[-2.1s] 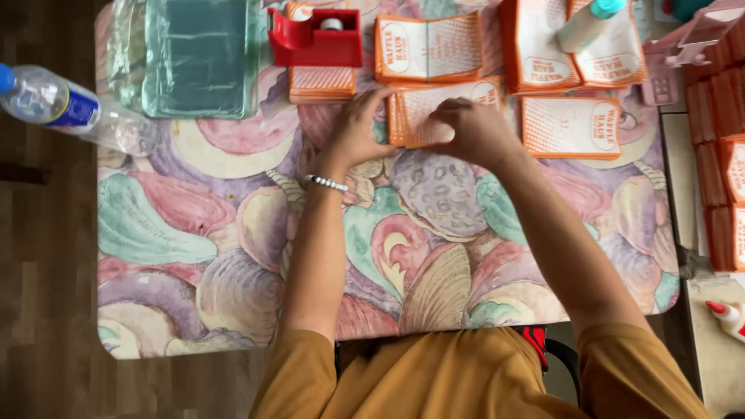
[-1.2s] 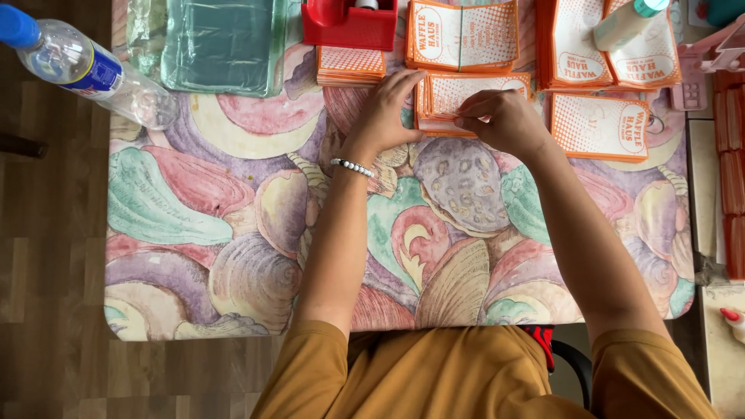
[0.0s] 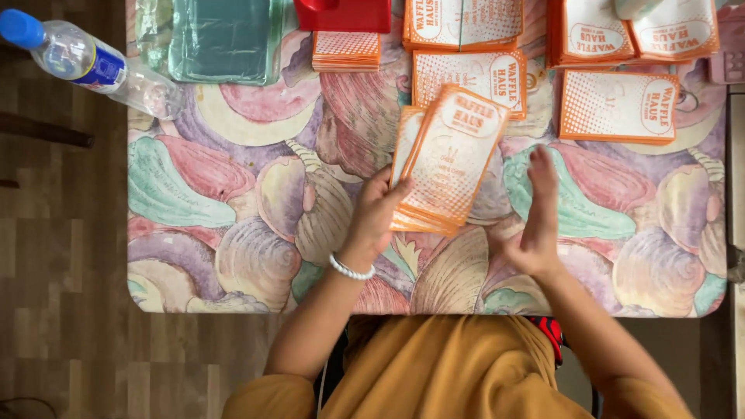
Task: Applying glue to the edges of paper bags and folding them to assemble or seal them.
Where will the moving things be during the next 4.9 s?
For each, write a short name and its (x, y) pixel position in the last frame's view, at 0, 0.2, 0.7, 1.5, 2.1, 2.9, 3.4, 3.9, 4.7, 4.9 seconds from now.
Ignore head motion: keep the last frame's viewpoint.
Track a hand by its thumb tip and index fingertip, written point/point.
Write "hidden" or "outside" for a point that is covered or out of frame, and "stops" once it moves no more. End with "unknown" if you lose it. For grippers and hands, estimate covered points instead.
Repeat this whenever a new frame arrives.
orange and white Waffle Haus paper bag: (456, 154) (483, 170) (493, 163) (552, 186) (631, 197) (652, 198) (649, 199) (649, 199) (641, 201) (676, 213)
orange and white Waffle Haus paper bag: hidden hidden (449, 174) (440, 184) (439, 183) (435, 185) (444, 185) (438, 185) stops
orange and white Waffle Haus paper bag: (407, 163) (417, 176) (388, 171) (373, 185) (374, 186) (374, 186) (369, 188) (361, 184) stops
left hand: (411, 182)/(411, 172) (436, 196)/(424, 177) (398, 209)/(405, 168) (422, 225)/(433, 185) (491, 212)/(509, 161) (501, 212)/(515, 168) (402, 223)/(391, 169) (396, 211)/(388, 157) (538, 269)/(564, 245) (554, 271)/(578, 236)
right hand: (500, 246)/(535, 156) (469, 191)/(489, 164) (499, 184)/(509, 181) (546, 200)/(553, 208) (626, 212)/(675, 176) (567, 223)/(583, 198) (467, 242)/(479, 187) (427, 235)/(426, 190) (655, 242)/(683, 247) (678, 255)/(686, 265)

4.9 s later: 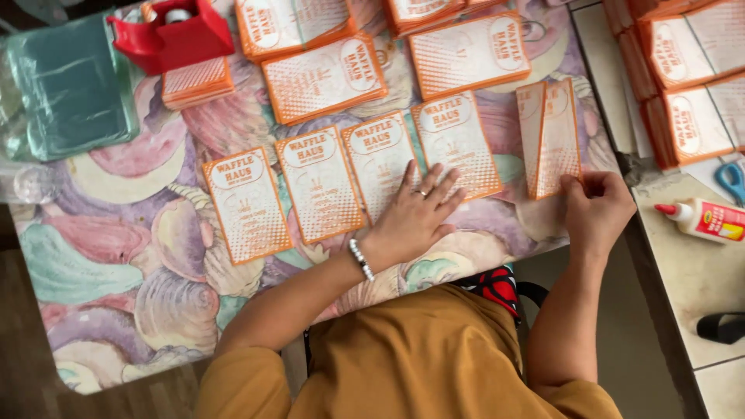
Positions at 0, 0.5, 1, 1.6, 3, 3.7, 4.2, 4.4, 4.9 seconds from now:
orange and white Waffle Haus paper bag: (552, 139) (523, 190) (532, 193) (521, 193) (507, 180) (507, 188) stops
white glue bottle with red nozzle: (712, 220) (712, 220) (712, 220) (740, 213) (560, 273) (611, 263) (622, 259) (609, 265) (633, 258)
left hand: (456, 230)/(466, 190) (458, 223)/(495, 204) (463, 235)/(481, 212) (457, 248)/(475, 230) (463, 248)/(473, 240) (462, 253)/(472, 239) (460, 260)/(469, 239) stops
right hand: (570, 178)/(579, 184) (531, 219)/(531, 197) (641, 199)/(658, 196) (712, 203)/(723, 207) (530, 260)/(583, 267) (576, 246)/(620, 261) (588, 243)/(627, 256) (579, 248)/(617, 263) (597, 238)/(631, 245)

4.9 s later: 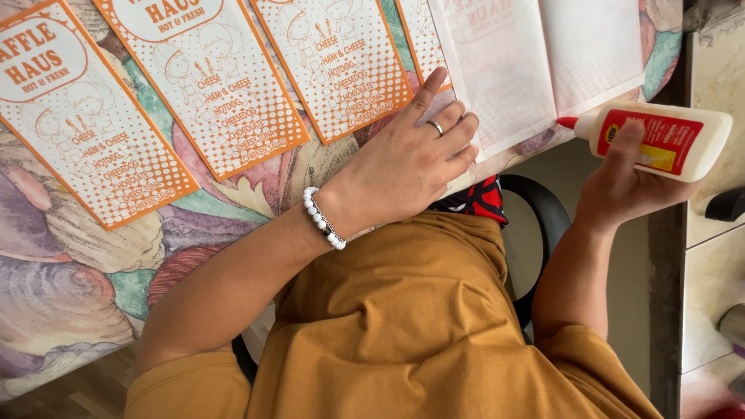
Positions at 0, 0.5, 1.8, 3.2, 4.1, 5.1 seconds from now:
orange and white Waffle Haus paper bag: (545, 56) (551, 48) (532, 41) (514, 42) (515, 42) (525, 39)
white glue bottle with red nozzle: (654, 140) (730, 155) (540, 171) (546, 169) (643, 140) outside
left hand: (453, 176)/(467, 145) (457, 151)/(474, 150) (473, 151)/(475, 124) (457, 147)/(468, 123) (454, 143)/(469, 123) (464, 149)/(477, 125)
right hand: (639, 122)/(691, 130) outside (508, 162)/(545, 159) (516, 162)/(594, 176) (627, 124)/(688, 135) (737, 103)/outside

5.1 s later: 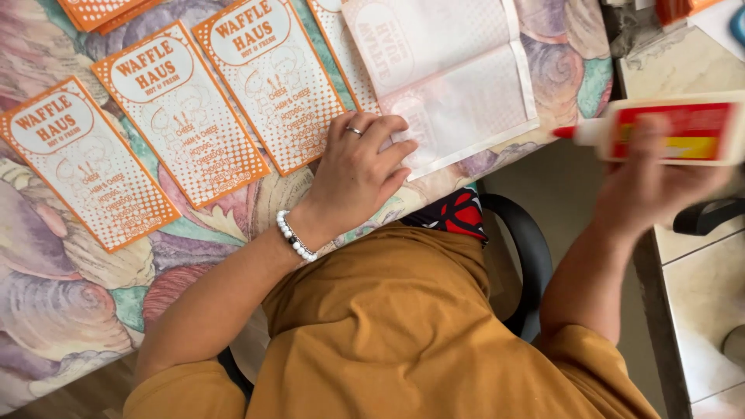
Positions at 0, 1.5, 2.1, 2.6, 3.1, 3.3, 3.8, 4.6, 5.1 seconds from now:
orange and white Waffle Haus paper bag: (446, 72) (520, 137) (521, 169) (490, 198) (460, 216) (459, 227) (448, 210) (442, 204) (446, 148)
white glue bottle with red nozzle: (669, 130) (719, 99) stops
left hand: (407, 169)/(413, 148) (530, 237)/(526, 147) (523, 167)/(494, 68) (454, 190)/(459, 170) (414, 210)/(422, 196) (403, 206)/(408, 194) (386, 183)/(387, 172) (381, 166)/(379, 156) (363, 139)/(359, 131)
right hand: (654, 116)/(695, 121) (568, 172)/(615, 146) (529, 192)/(661, 123) (542, 171)/(723, 108) (534, 193)/(726, 97) (542, 189)/(717, 81) (526, 168)/(737, 78) (508, 140)/(670, 18) (529, 165)/(585, 20)

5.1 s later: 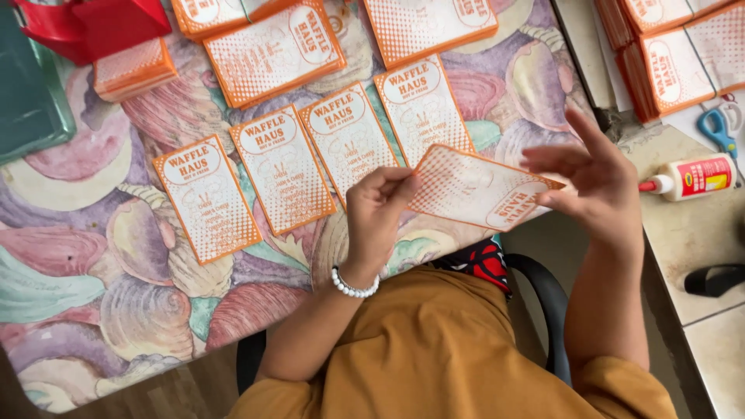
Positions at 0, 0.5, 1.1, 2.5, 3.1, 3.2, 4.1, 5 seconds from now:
orange and white Waffle Haus paper bag: (480, 190) (495, 192) (506, 208) (515, 177) (524, 174) (522, 172) (513, 200) (526, 129)
white glue bottle with red nozzle: (697, 177) (697, 177) (697, 177) (697, 177) (697, 177) (692, 170) (671, 181) (671, 181)
left hand: (419, 181)/(415, 175) (417, 174)/(413, 167) (424, 179)/(421, 173) (467, 235)/(472, 186) (463, 235)/(471, 188) (470, 233)/(474, 187) (446, 140)/(448, 119) (464, 164)/(455, 158)
right hand: (542, 205)/(573, 111) (563, 183)/(630, 118) (575, 178)/(640, 128) (512, 194)/(500, 161) (591, 165)/(583, 147) (588, 188)/(627, 158) (595, 208)/(584, 215) (568, 127)/(611, 58)

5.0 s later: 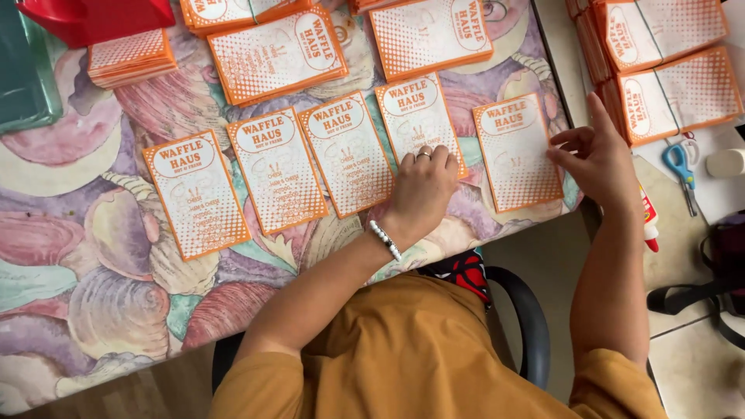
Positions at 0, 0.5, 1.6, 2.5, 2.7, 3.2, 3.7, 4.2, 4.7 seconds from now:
orange and white Waffle Haus paper bag: (420, 129) (424, 130) (484, 181) (470, 161) (472, 161) (455, 169) (476, 161) (472, 163) (469, 160)
white glue bottle with red nozzle: (646, 213) (646, 213) (646, 213) (624, 198) (621, 198) (682, 206) (583, 217) (475, 229) (464, 234)
left hand: (456, 181)/(448, 175) (457, 172)/(453, 161) (441, 184)/(438, 182) (420, 203)/(438, 180) (422, 207)/(442, 180) (452, 186)/(463, 188) (465, 193)/(495, 183) (426, 221)/(447, 194) (424, 220)/(446, 192)
right hand: (553, 152)/(593, 93) (497, 172)/(493, 145) (504, 187)/(539, 143) (635, 195)/(656, 182) (615, 203)/(637, 183) (647, 194)/(685, 206) (696, 231)/(725, 244) (455, 222)/(476, 224) (449, 222)/(474, 233)

